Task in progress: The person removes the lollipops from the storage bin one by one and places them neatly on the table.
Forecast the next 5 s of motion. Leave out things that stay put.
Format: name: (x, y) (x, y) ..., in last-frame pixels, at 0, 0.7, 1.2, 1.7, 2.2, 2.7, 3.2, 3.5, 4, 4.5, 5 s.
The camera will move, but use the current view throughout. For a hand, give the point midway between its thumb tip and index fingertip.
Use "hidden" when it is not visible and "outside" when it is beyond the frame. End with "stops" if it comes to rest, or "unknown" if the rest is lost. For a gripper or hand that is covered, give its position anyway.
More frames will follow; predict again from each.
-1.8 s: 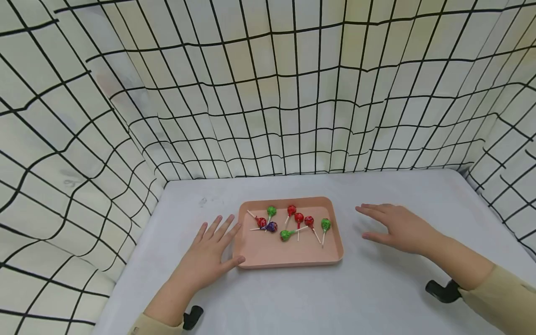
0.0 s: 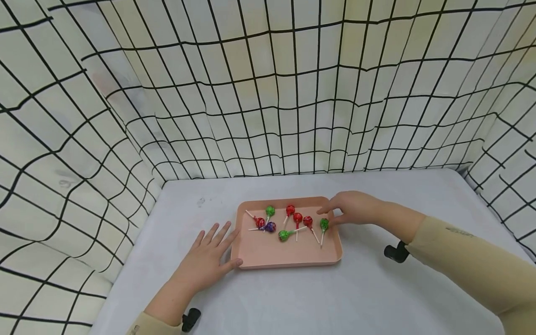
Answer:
green lollipop: (324, 226) (324, 226) (324, 227) (324, 221) (338, 211) (350, 217) (354, 226) (354, 224) (353, 223) (352, 223) (350, 218)
right hand: (313, 221) (312, 227) (311, 228) (311, 219) (327, 212) (339, 218) (342, 226) (341, 223) (340, 222) (340, 222) (336, 218)

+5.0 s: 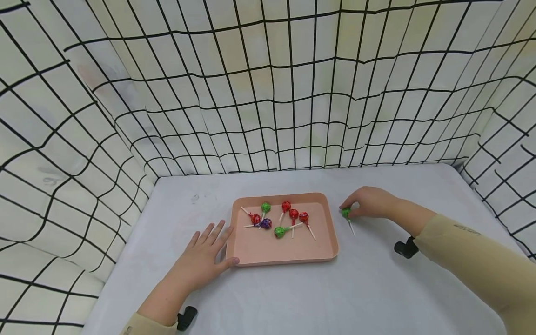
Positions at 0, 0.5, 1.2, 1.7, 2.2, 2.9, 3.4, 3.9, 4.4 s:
right hand: (332, 214) (333, 210) (333, 207) (319, 205) (300, 204) (292, 215) (291, 220) (290, 221) (293, 217)

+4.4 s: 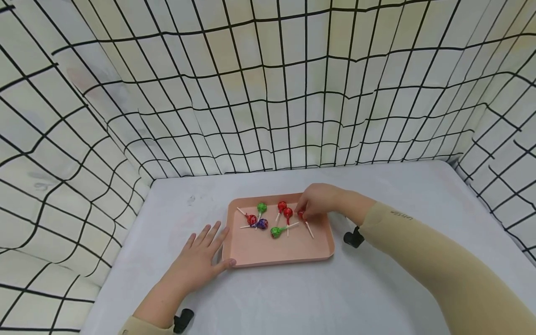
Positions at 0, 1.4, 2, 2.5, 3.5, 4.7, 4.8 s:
red lollipop: (302, 216) (342, 199) (357, 201) (353, 207) stops
right hand: (288, 216) (329, 198) (343, 201) (340, 205) (339, 206) (335, 202) (332, 202)

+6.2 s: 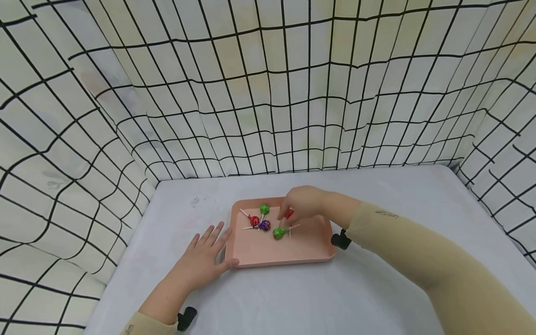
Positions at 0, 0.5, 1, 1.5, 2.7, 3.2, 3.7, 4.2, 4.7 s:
green lollipop: (279, 233) (279, 233) (278, 233) (280, 234) (281, 234) (282, 235) (285, 231) (291, 221) (307, 205)
right hand: (272, 223) (264, 231) (266, 234) (268, 235) (267, 236) (270, 238) (271, 233) (277, 223) (293, 206)

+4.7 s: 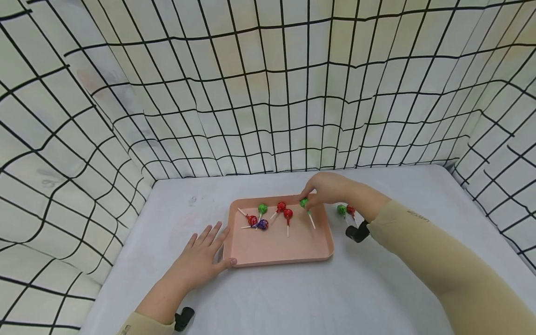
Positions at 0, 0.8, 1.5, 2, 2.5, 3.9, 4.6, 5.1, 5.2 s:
green lollipop: (305, 205) (348, 201) (364, 204) stops
right hand: (291, 206) (334, 200) (350, 204) (347, 207) (346, 207) (342, 202) (317, 199) (290, 200) (285, 201)

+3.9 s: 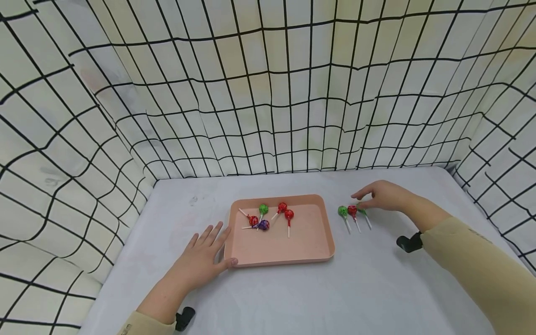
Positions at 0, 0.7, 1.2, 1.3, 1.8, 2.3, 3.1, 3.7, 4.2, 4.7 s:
red lollipop: (289, 216) (289, 216) (289, 216) (289, 216) (289, 216) (288, 215) (289, 217) (290, 217) (292, 212) (301, 202)
right hand: (343, 203) (319, 199) (291, 201) (286, 202) (278, 207) (276, 214) (277, 217) (277, 217) (279, 210) (289, 201)

